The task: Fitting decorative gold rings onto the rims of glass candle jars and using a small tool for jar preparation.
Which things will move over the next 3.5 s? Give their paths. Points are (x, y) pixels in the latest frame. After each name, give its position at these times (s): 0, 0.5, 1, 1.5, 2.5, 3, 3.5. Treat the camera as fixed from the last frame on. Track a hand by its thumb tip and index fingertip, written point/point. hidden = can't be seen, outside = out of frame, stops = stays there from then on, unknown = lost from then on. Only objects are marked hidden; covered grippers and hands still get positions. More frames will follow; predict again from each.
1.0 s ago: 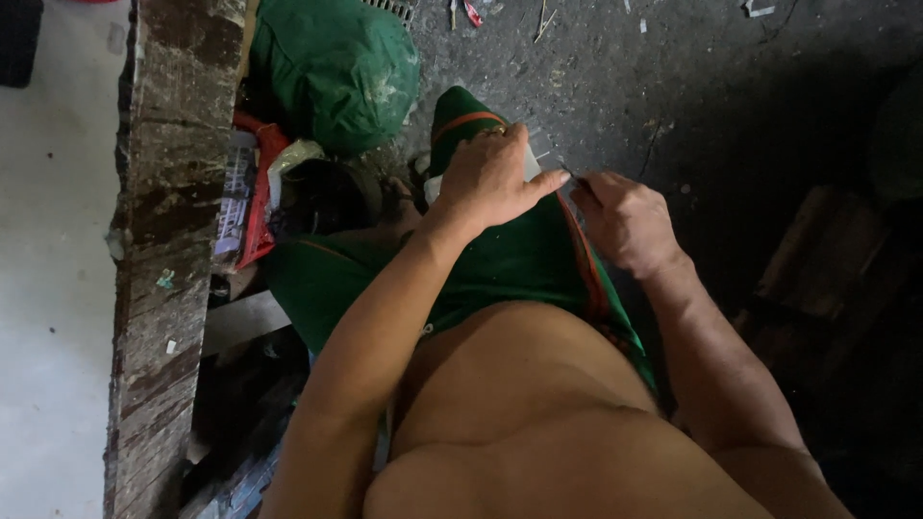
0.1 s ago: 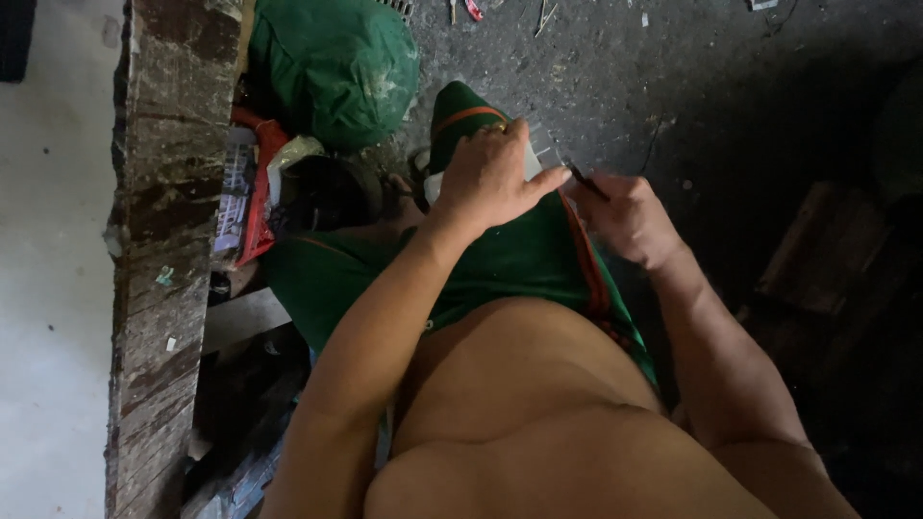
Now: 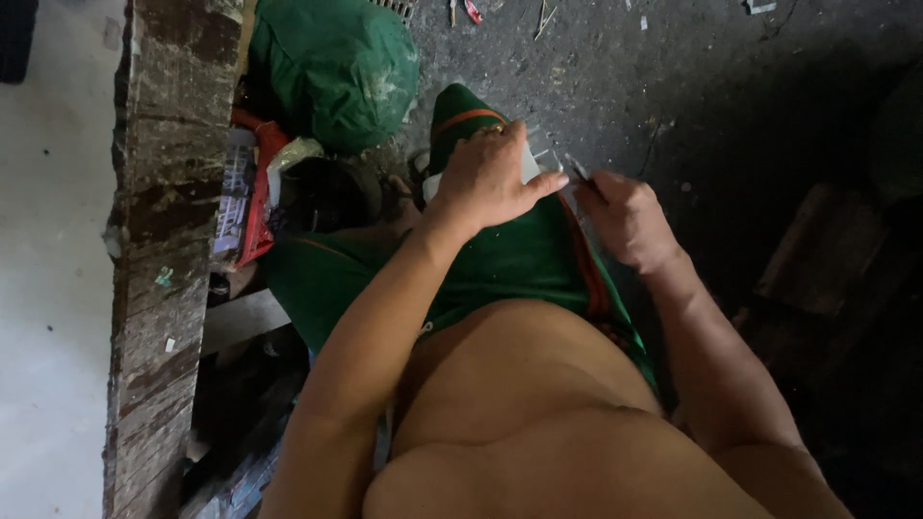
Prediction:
glass jar with white candle: (493, 167) (490, 163) (533, 179) outside outside outside outside
small black-handled cutters: (583, 174) (578, 168) hidden hidden (10, 250) stops
left hand: (566, 177)/(517, 148) (559, 177)/(517, 144) (557, 194)/(563, 159) (11, 434)/outside outside outside outside
right hand: (573, 187)/(594, 209) (577, 187)/(590, 204) (652, 181)/(648, 181) (202, 177)/(159, 159) outside outside outside

